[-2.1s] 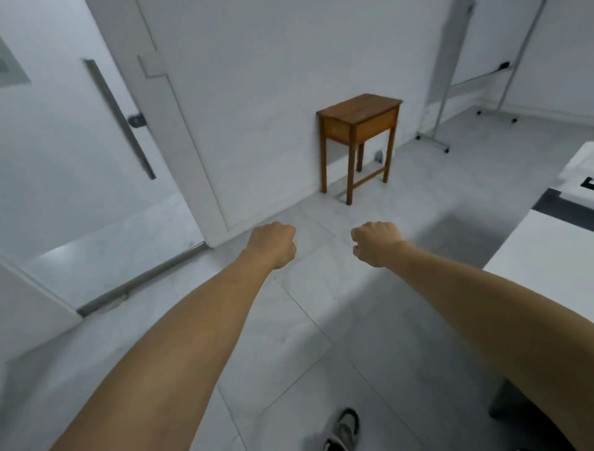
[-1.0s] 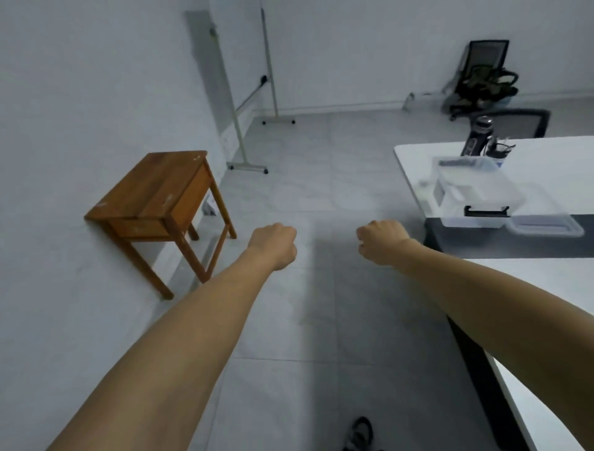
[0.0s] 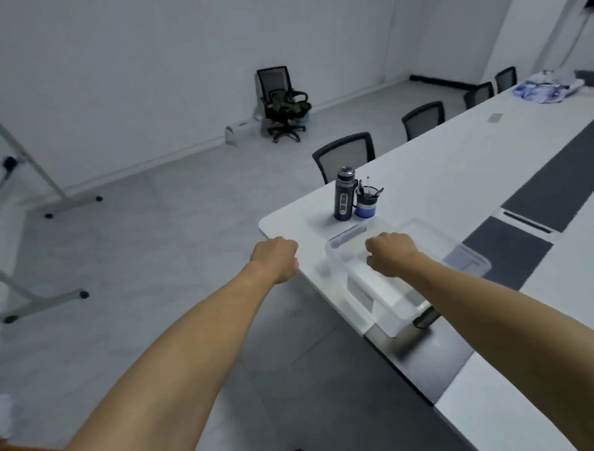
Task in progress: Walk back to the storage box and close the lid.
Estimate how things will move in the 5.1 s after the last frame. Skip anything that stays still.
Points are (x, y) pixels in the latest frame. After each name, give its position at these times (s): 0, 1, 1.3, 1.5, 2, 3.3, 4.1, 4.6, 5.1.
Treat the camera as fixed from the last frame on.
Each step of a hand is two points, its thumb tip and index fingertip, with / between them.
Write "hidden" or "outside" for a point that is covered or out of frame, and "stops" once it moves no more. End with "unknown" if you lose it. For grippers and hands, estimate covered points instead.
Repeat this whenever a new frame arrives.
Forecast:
clear plastic storage box: (382, 282) (382, 282) (382, 282) (386, 278) (387, 275) (386, 263) (378, 268) (381, 277) (384, 275)
clear plastic box lid: (444, 249) (444, 249) (434, 261) (434, 265) (431, 258) (443, 238) (394, 276) (395, 283) (396, 283)
left hand: (289, 254)/(286, 257) (373, 216)/(376, 208) (372, 225)/(372, 220) (372, 225)/(372, 221) (371, 225)/(372, 221) (374, 199)/(374, 208) (347, 232)/(343, 229) (355, 233)/(349, 229) (357, 232)/(353, 232)
right hand: (375, 252)/(379, 255) (465, 249)/(465, 253) (460, 277)/(480, 284) (455, 286)/(474, 292) (458, 279)/(467, 286) (485, 247)/(483, 259) (427, 293)/(424, 306) (425, 297)/(459, 316) (432, 288)/(449, 308)

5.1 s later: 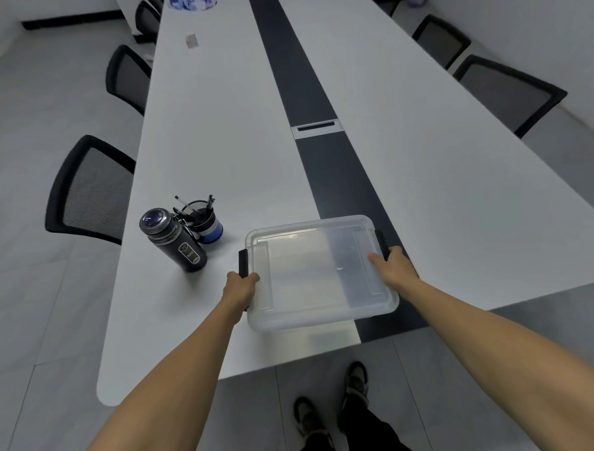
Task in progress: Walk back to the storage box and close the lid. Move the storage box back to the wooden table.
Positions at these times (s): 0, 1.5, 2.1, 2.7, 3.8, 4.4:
clear plastic storage box: (320, 283) (293, 254) outside hidden hidden hidden
clear plastic box lid: (319, 270) (282, 217) outside hidden hidden hidden
left hand: (255, 276)/(246, 279) (195, 232)/(178, 233) outside unknown
right hand: (370, 254)/(387, 252) (338, 183)/(352, 158) (156, 351)/(157, 304) unknown

